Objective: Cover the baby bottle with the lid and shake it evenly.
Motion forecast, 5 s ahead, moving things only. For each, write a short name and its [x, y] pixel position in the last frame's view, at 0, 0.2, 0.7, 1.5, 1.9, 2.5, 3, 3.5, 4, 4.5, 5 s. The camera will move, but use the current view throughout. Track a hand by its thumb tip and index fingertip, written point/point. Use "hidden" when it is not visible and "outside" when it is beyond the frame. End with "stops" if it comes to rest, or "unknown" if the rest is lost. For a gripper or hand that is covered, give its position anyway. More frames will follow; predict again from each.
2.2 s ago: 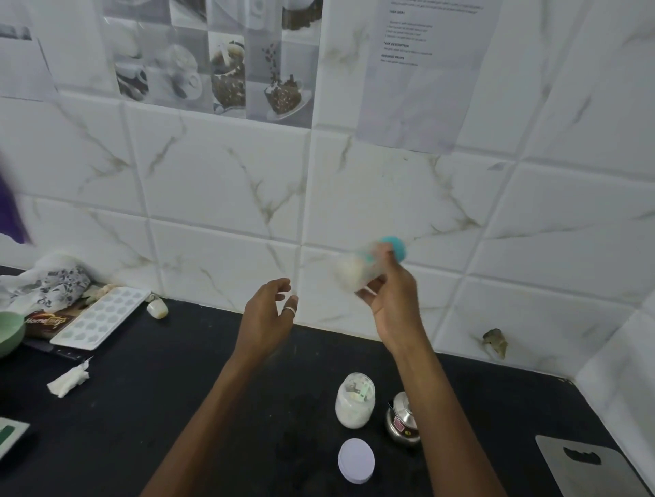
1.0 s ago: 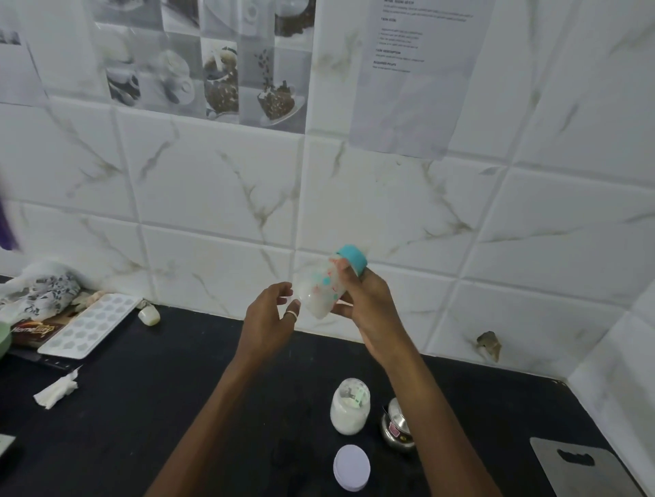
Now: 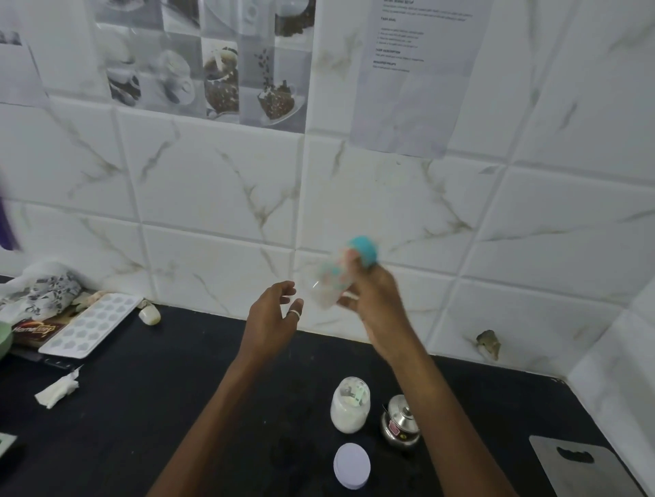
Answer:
baby bottle with teal collar: [341, 272] [375, 256] [333, 282] [328, 290] [370, 265] [338, 281] [388, 246] [355, 255] [359, 261] [358, 245] [317, 279]
right hand: [351, 251]/[342, 253] [382, 240]/[369, 240] [342, 257]/[335, 261] [333, 267]/[330, 266] [382, 246]/[368, 246] [349, 261]/[341, 260] [398, 229]/[384, 227] [366, 233]/[355, 235] [367, 240]/[358, 241] [361, 227]/[353, 228] [323, 257]/[318, 256]

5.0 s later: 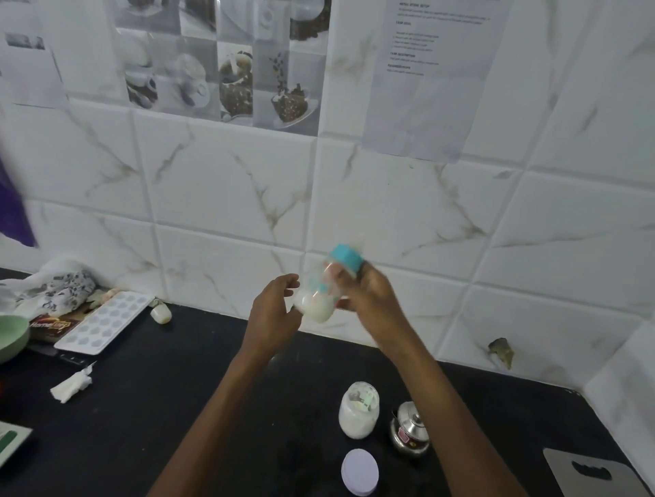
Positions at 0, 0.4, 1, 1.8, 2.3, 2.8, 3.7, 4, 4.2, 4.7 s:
baby bottle with teal collar: [330, 283] [366, 253] [330, 289] [366, 270] [414, 242] [352, 280] [402, 247] [391, 260] [371, 272] [386, 264]
right hand: [336, 261]/[330, 259] [377, 235]/[368, 234] [335, 269]/[331, 265] [377, 249]/[365, 250] [423, 228]/[407, 227] [360, 258]/[353, 259] [416, 231]/[401, 233] [406, 242]/[391, 243] [379, 252]/[370, 254] [399, 245]/[387, 245]

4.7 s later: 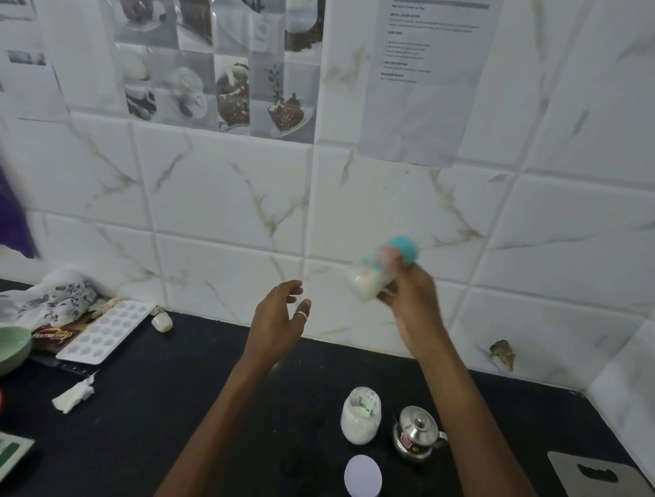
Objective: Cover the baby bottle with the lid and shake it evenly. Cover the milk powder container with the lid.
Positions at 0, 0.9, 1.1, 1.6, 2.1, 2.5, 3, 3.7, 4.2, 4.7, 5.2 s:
baby bottle with teal collar: [382, 268] [367, 284] [348, 314] [332, 346] [306, 390] [302, 409] stops
round lavender container lid: [362, 477] [362, 477] [362, 477] [362, 477] [362, 477] [362, 477] [362, 477] [360, 474] [380, 424] [362, 398] [363, 398]
left hand: [305, 301]/[298, 283] [303, 300]/[296, 281] [303, 304]/[295, 285] [304, 354]/[320, 324] [297, 405]/[305, 373] [294, 421]/[301, 393] [292, 453]/[284, 428] [333, 490]/[327, 453] [353, 442]/[348, 412] [365, 428]/[358, 390] [366, 429]/[356, 393]
right hand: [394, 250]/[383, 250] [376, 263]/[366, 265] [348, 299]/[352, 294] [322, 343]/[338, 325] [294, 397]/[307, 372] [293, 418]/[305, 393] [294, 439]/[318, 408] [344, 486]/[360, 460] [363, 434]/[385, 409] [355, 415]/[364, 379] [350, 407]/[371, 382]

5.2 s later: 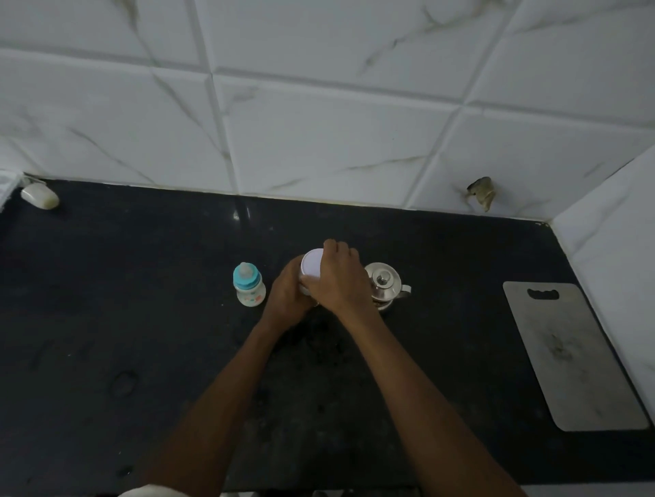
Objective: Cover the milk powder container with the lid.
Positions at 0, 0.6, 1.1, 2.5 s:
right hand: [302, 277]/[327, 246] [316, 287]/[304, 253] [330, 284]/[300, 246] [314, 286]/[308, 245]

